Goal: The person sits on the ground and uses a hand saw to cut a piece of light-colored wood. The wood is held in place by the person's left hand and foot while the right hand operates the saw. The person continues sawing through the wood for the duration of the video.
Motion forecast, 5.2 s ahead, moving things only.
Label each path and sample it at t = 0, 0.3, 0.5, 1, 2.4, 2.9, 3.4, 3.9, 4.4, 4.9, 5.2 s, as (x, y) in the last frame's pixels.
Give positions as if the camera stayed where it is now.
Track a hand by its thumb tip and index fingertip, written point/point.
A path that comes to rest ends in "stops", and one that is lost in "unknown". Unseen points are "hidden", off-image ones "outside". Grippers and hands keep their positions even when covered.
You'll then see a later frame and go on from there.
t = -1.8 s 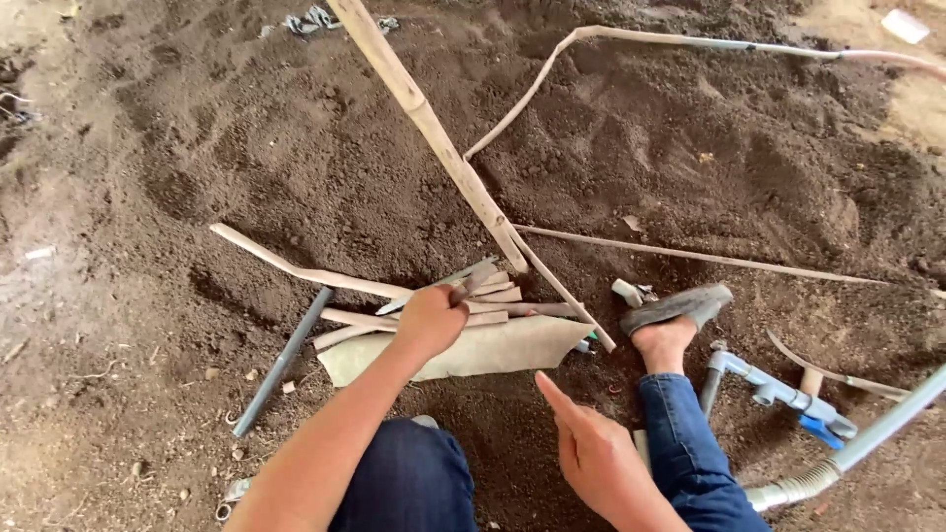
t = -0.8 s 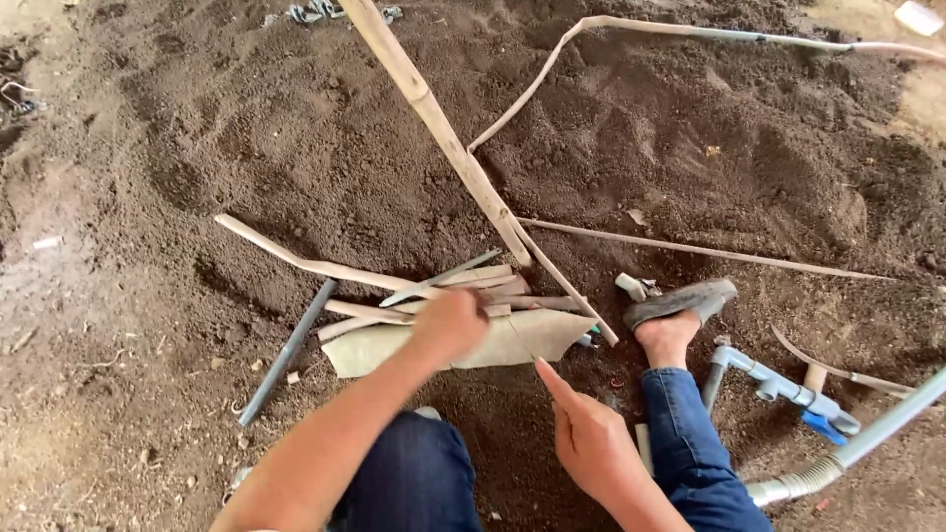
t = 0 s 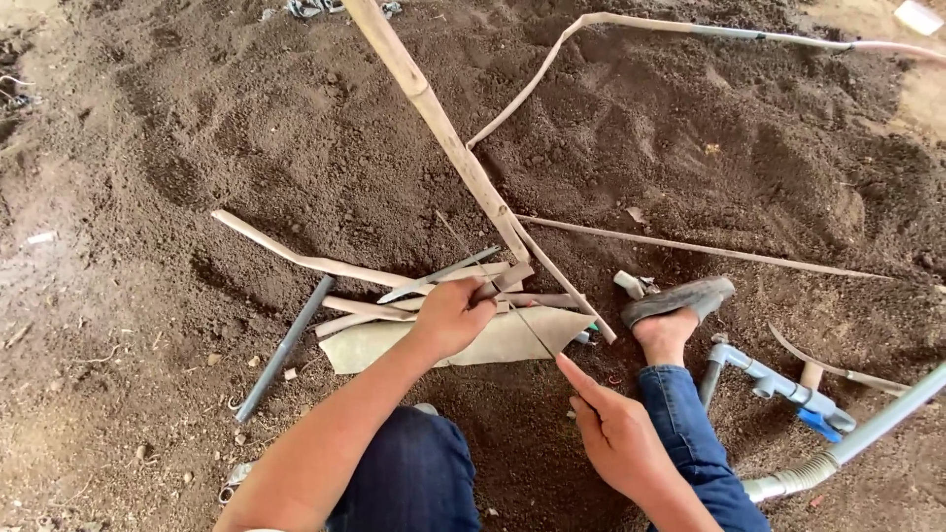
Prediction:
thin hacksaw blade: (503, 293) (504, 296) (494, 291) (489, 300) (523, 280) (498, 283) (515, 292) (527, 285) (517, 292) (539, 290) (535, 295)
short flat brown piece of wood: (501, 282) (507, 284) (497, 279) (474, 262) (512, 267) (502, 280) (508, 315) (498, 297) (495, 309) (498, 276) (492, 273)
left hand: (486, 305)/(487, 309) (481, 297)/(494, 310) (471, 278)/(480, 297) (447, 261)/(453, 290) (487, 266)/(483, 304) (480, 284)/(473, 305) (504, 329)/(485, 337) (493, 315)/(476, 321) (491, 328)/(487, 325) (488, 287)/(493, 307) (482, 284)/(494, 298)
right hand: (580, 411)/(562, 362) (583, 411)/(567, 364) (560, 415)/(550, 368) (553, 415)/(535, 366) (593, 380)/(574, 332) (561, 392)/(543, 336) (568, 405)/(547, 348) (561, 392)/(543, 332) (577, 399)/(558, 339) (592, 414)/(580, 355) (587, 420)/(581, 362)

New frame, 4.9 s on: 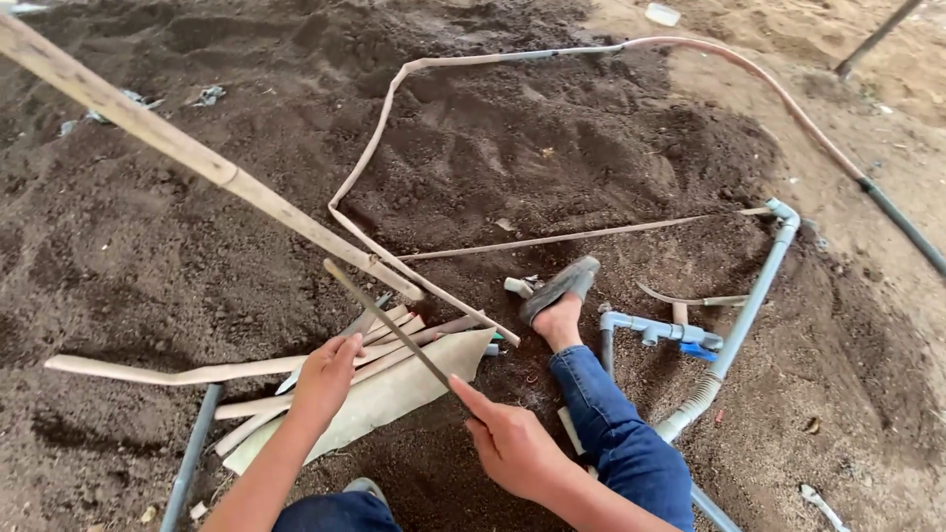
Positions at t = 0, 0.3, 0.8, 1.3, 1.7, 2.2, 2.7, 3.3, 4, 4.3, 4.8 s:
thin hacksaw blade: (396, 330) (395, 335) (399, 339) (392, 345) (407, 331) (386, 350) (369, 334) (361, 331) (366, 357) (368, 354) (365, 333)
short flat brown piece of wood: (362, 324) (356, 322) (358, 323) (355, 327) (368, 327) (359, 327) (377, 330) (373, 326) (337, 326) (341, 320) (374, 321)
left hand: (354, 339)/(368, 355) (348, 337)/(366, 346) (349, 341)/(358, 344) (351, 339)/(358, 347) (364, 352)/(362, 348) (358, 344)/(349, 356) (368, 358)/(362, 366) (360, 359)/(358, 363) (337, 353)/(338, 362) (337, 346)/(340, 357) (360, 353)/(359, 351)
right hand: (478, 429)/(452, 377) (477, 436)/(456, 383) (478, 440)/(458, 387) (475, 442)/(454, 389) (487, 432)/(465, 380) (481, 440)/(451, 392) (465, 419)/(433, 374) (456, 425)/(425, 379) (462, 440)/(431, 390) (469, 433)/(438, 388) (462, 425)/(430, 377)

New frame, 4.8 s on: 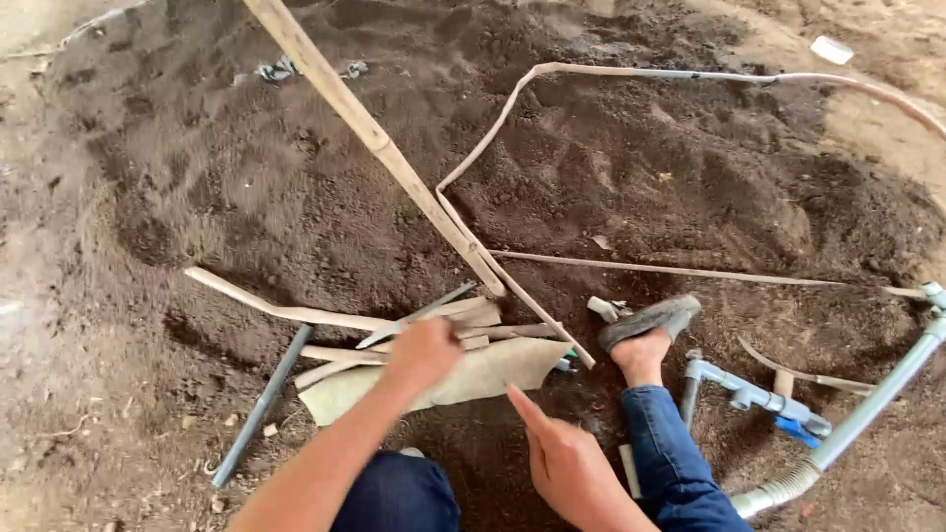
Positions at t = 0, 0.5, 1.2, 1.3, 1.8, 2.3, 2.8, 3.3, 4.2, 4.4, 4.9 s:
thin hacksaw blade: (463, 328) (464, 318) (468, 325) (468, 341) (466, 343) (489, 323) (477, 336) (473, 356) (470, 336) stops
short flat brown piece of wood: (469, 319) (473, 323) (478, 326) (443, 311) (438, 308) (498, 329) (461, 323) (448, 326) (462, 313) (436, 304) (446, 309)
left hand: (451, 346)/(450, 344) (456, 344)/(454, 351) (462, 349)/(455, 356) (435, 334)/(440, 340) (430, 332)/(437, 337) (480, 356)/(472, 355) (447, 350)/(444, 346) (436, 352)/(432, 364) (450, 336)/(448, 344) (429, 328)/(427, 339) (434, 336)/(434, 345)
right hand: (537, 440)/(515, 385) (534, 426)/(512, 375) (539, 436)/(518, 385) (551, 457)/(524, 398) (548, 457)/(522, 397) (563, 429)/(537, 381) (554, 452)/(524, 397) (547, 464)/(519, 414) (547, 446)/(521, 390) (555, 455)/(525, 401) (553, 461)/(526, 404)

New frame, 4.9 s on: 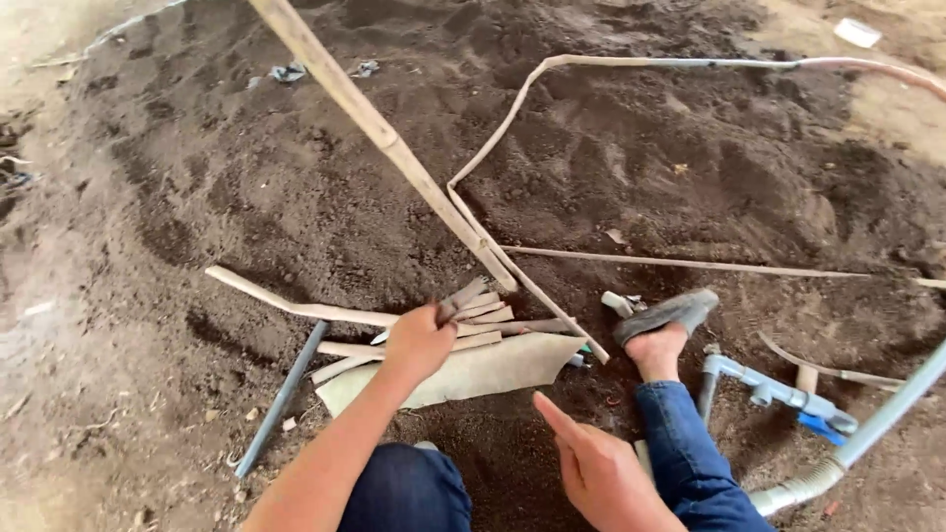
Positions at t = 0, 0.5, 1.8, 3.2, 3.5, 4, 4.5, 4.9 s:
short flat brown piece of wood: (460, 299) (486, 304) (469, 294) (482, 301) (469, 297) (487, 305) (469, 298) (472, 302)
left hand: (448, 327)/(448, 335) (470, 320)/(464, 330) (443, 301)/(438, 328) (455, 302)/(448, 337) (442, 297)/(437, 330) (460, 304)/(448, 333) (439, 301)/(438, 328) (440, 301)/(432, 336)
right hand: (570, 454)/(542, 397) (569, 441)/(555, 399) (554, 447)/(539, 409) (541, 438)/(529, 399) (541, 448)/(529, 411) (539, 430)/(529, 391) (545, 443)/(531, 406) (546, 443)/(532, 408)

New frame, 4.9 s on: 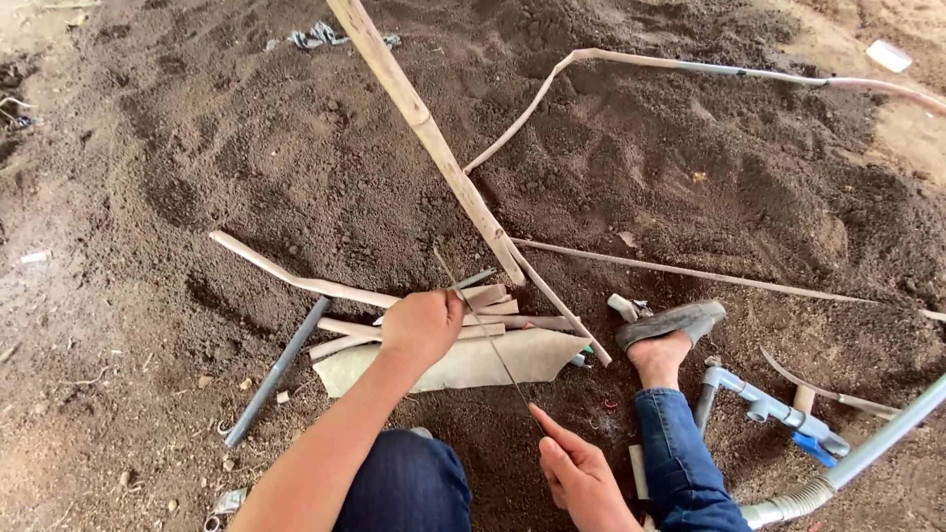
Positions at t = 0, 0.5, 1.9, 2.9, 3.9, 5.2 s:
thin hacksaw blade: (486, 334) (490, 323) (491, 342) (491, 325) (492, 332) (493, 316)
short flat brown piece of wood: (482, 297) (499, 314) (491, 317) (503, 319) (507, 325) (506, 309)
left hand: (450, 293)/(438, 328) (473, 309)/(453, 344) (463, 315)/(457, 343) (472, 313)/(479, 331) (482, 325)/(480, 340) (477, 303)/(467, 333)
right hand: (544, 446)/(532, 410) (539, 434)/(529, 399) (535, 440)/(523, 407) (536, 419)/(526, 385) (537, 421)/(526, 388) (541, 411)/(530, 376)

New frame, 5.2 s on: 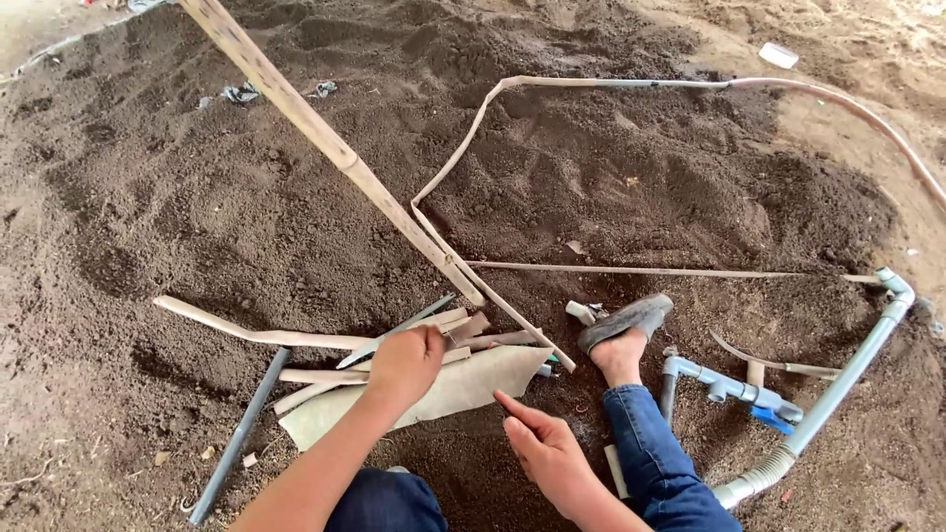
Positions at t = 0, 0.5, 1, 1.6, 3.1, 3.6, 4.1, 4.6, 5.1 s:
thin hacksaw blade: (451, 340) (456, 349) (458, 336) (462, 333) (452, 341) (452, 352) (450, 326) (449, 349) (460, 360)
short flat brown piece of wood: (463, 331) (451, 324) (457, 319) (480, 341) (464, 335) (449, 328) (469, 331) (441, 320) (432, 314)
left hand: (433, 330)/(429, 360) (420, 331)/(422, 357) (429, 327)/(429, 354) (448, 342)/(440, 373) (433, 340)/(434, 362) (419, 335)/(422, 366) (438, 335)/(430, 357) (406, 329)/(416, 353) (401, 324)/(408, 345)
right hand: (508, 425)/(495, 393) (530, 446)/(514, 416) (527, 442)/(513, 408) (528, 434)/(513, 401) (522, 437)/(506, 408) (527, 443)/(509, 419) (523, 426)/(506, 397) (527, 448)/(510, 416) (543, 459)/(524, 431)

